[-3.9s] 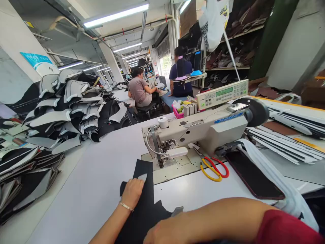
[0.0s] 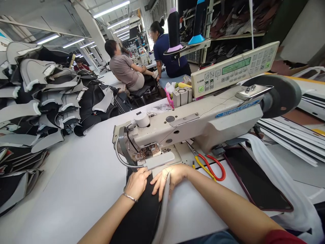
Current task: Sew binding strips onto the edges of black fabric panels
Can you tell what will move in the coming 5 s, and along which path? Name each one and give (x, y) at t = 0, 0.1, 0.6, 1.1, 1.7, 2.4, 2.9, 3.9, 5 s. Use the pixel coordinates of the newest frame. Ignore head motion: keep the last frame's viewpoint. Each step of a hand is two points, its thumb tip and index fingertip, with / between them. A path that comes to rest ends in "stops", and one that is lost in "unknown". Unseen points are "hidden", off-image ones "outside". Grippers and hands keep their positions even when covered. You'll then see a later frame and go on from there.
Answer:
black fabric panel: (142, 212) (151, 213) (149, 206) (137, 195) (127, 184) (118, 166) (121, 157) (123, 162) (112, 191)
left hand: (144, 176)/(152, 176) (144, 177)/(151, 179) (147, 173)/(152, 175) (144, 167)/(149, 167) (146, 168)/(149, 170) (145, 167)/(146, 170) (143, 166)/(145, 171) (141, 159)/(147, 158) (131, 189)/(139, 175)

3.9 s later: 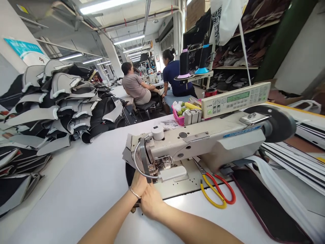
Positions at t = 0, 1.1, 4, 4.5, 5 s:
black fabric panel: (130, 174) (117, 205) (136, 188) (129, 196) (126, 189)
left hand: (149, 173)/(155, 172) (136, 205)/(145, 190) unknown
right hand: (138, 199)/(134, 184) (155, 223)/(144, 215) (158, 198)/(155, 198) (166, 197)/(158, 199) (167, 197)/(158, 196)

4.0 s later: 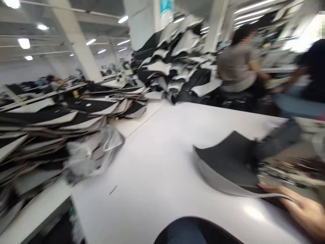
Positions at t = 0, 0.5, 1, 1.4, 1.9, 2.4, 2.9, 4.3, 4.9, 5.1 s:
black fabric panel: (234, 163) (232, 164) (234, 157) (236, 162) (242, 172) (242, 164) (241, 158) (236, 165) (238, 166) (235, 164)
curved gray fabric piece: hidden hidden (242, 183) (249, 187) (230, 161) (226, 159) (232, 160) (242, 168) (244, 169) (246, 171)
right hand: (275, 192)/(264, 189) (293, 201)/(275, 193) (290, 202)/(272, 191) (289, 209)/(269, 193) (287, 208)/(272, 196) (287, 209)/(271, 195) (287, 208)/(272, 197) (291, 196)/(276, 193) (296, 198)/(285, 200) (294, 200)/(289, 205)

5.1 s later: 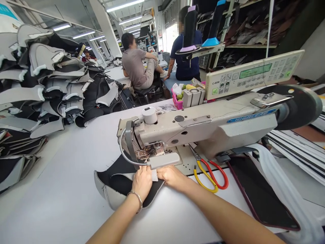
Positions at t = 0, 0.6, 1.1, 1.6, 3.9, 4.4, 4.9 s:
black fabric panel: (122, 178) (118, 173) (115, 167) (116, 156) (122, 141) (118, 134) (109, 151)
curved gray fabric piece: (132, 176) (130, 180) (127, 179) (125, 170) (116, 163) (114, 165) (103, 192)
left hand: (146, 172)/(150, 170) (146, 176)/(151, 171) (147, 175)/(152, 171) (149, 170)/(150, 170) (144, 162)/(145, 166) (142, 161)/(144, 163) (137, 168)/(141, 164)
right hand: (159, 176)/(159, 182) (155, 182)/(157, 184) (156, 184)/(155, 184) unknown

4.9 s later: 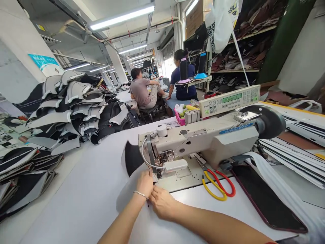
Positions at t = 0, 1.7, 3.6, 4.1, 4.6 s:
black fabric panel: (133, 158) (125, 199) (120, 190) stops
curved gray fabric piece: (129, 192) outside outside stops
long white binding strip: (287, 190) (287, 190) (286, 191) (303, 206) (324, 224)
left hand: (151, 179)/(154, 176) (159, 212)/(161, 214) unknown
right hand: (152, 205)/(147, 197) (151, 191)/(154, 189) (301, 157)/(274, 158) unknown

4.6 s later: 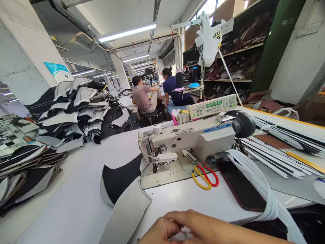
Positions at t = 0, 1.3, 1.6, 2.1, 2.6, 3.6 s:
black fabric panel: (121, 178) (121, 178) (121, 178) (123, 175) (131, 168) (130, 169)
curved gray fabric piece: (127, 214) (127, 214) (127, 214) (127, 199) (139, 197) (140, 201)
long white binding strip: (264, 190) (160, 228) (183, 240) (182, 224) (173, 221) (175, 223)
left hand: outside (134, 206)/(143, 194) (157, 202)/(165, 200) (142, 197)/(144, 186) (147, 180)/(149, 175) (146, 188)/(151, 179)
right hand: outside/(168, 221) (201, 221)/(200, 225) (169, 200)/(159, 200) (158, 179)/(154, 181) (157, 182)/(153, 181) (158, 179)/(156, 178)

